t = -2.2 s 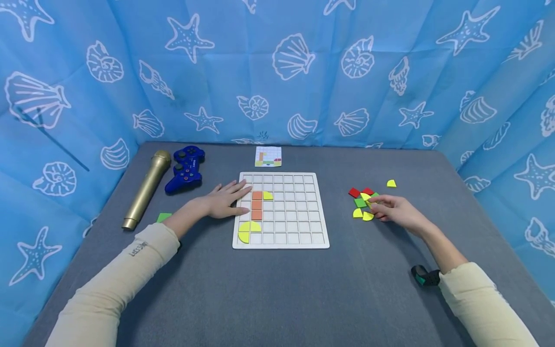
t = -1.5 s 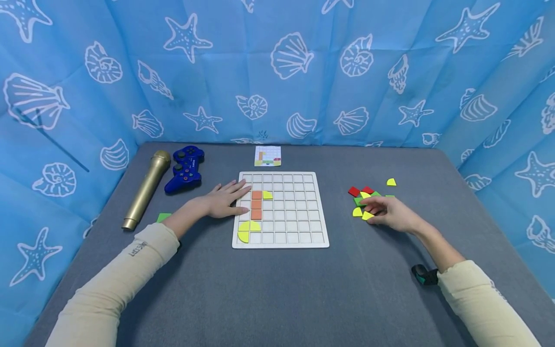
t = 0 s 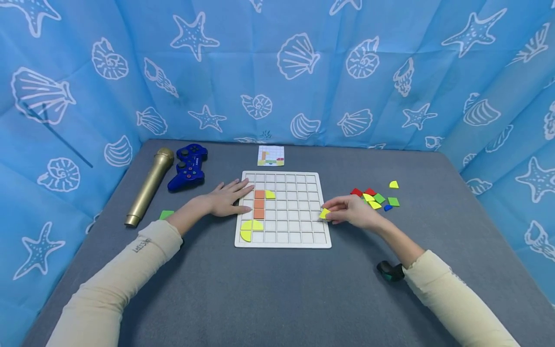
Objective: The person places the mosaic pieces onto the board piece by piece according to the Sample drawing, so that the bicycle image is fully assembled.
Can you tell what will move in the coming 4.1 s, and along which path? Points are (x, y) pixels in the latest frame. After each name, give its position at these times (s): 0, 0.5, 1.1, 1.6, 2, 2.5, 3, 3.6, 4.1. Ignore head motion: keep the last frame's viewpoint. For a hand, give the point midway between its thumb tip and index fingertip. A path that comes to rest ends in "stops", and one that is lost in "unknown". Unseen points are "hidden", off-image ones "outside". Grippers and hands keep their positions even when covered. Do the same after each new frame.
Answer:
yellow quarter-circle mosaic piece: (325, 213) (298, 220) (274, 228) (263, 233) (259, 236) stops
right hand: (330, 213) (304, 218) (279, 226) (269, 231) (265, 233) (266, 233) (263, 232) (269, 229) (304, 216)

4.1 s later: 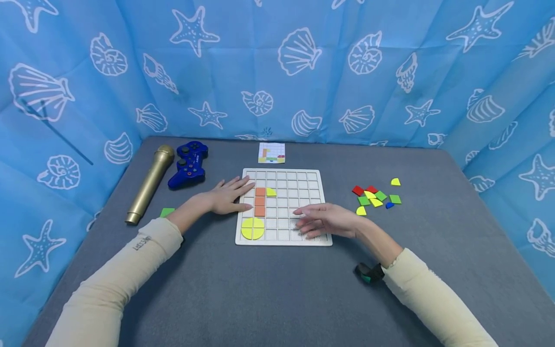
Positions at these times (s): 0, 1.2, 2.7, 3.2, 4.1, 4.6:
right hand: (305, 214) (397, 190) (400, 191) (397, 197) (400, 198) (397, 189)

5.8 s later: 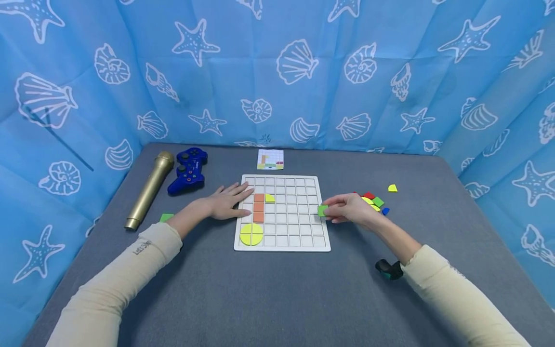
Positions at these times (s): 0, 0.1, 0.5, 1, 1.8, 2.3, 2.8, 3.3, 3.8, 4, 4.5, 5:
green square mosaic piece: (323, 210) (317, 212) (297, 220) (278, 227) (272, 228) stops
right hand: (329, 209) (323, 211) (303, 219) (284, 224) (278, 224) (283, 218) (314, 204) (351, 190) (385, 182) (389, 183) (386, 194) (383, 198)

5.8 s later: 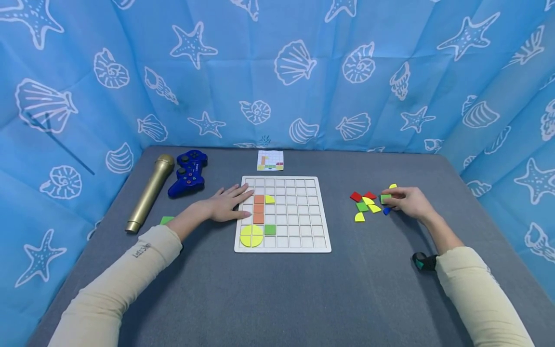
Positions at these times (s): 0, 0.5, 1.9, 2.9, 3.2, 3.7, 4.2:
green square mosaic piece: (386, 199) (380, 195) (317, 214) (284, 227) stops
right hand: (388, 197) (384, 193) (322, 212) (288, 226) (290, 226) (287, 225) (289, 221)

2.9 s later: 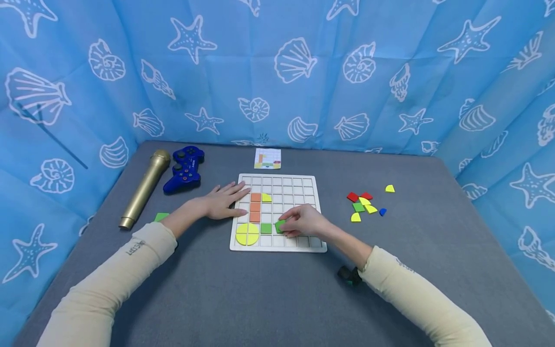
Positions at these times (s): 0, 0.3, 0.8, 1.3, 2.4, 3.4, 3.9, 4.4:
right hand: (285, 226) (287, 226) (284, 225) (286, 221) (347, 200) (372, 204) (364, 203) (357, 206)

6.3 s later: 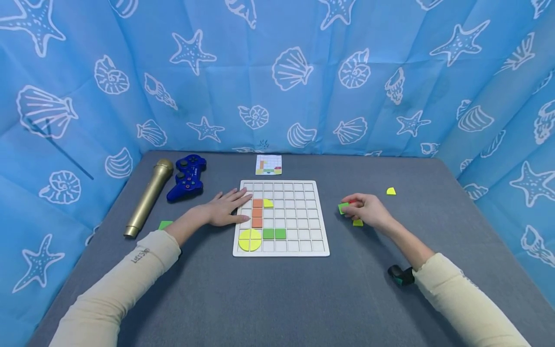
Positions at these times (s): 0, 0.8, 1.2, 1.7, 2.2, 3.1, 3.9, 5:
green square mosaic piece: (344, 207) (312, 219) (300, 227) (293, 233) stops
right hand: (347, 206) (317, 218) (304, 227) (298, 231) (301, 229) (319, 215) (377, 190) (389, 208)

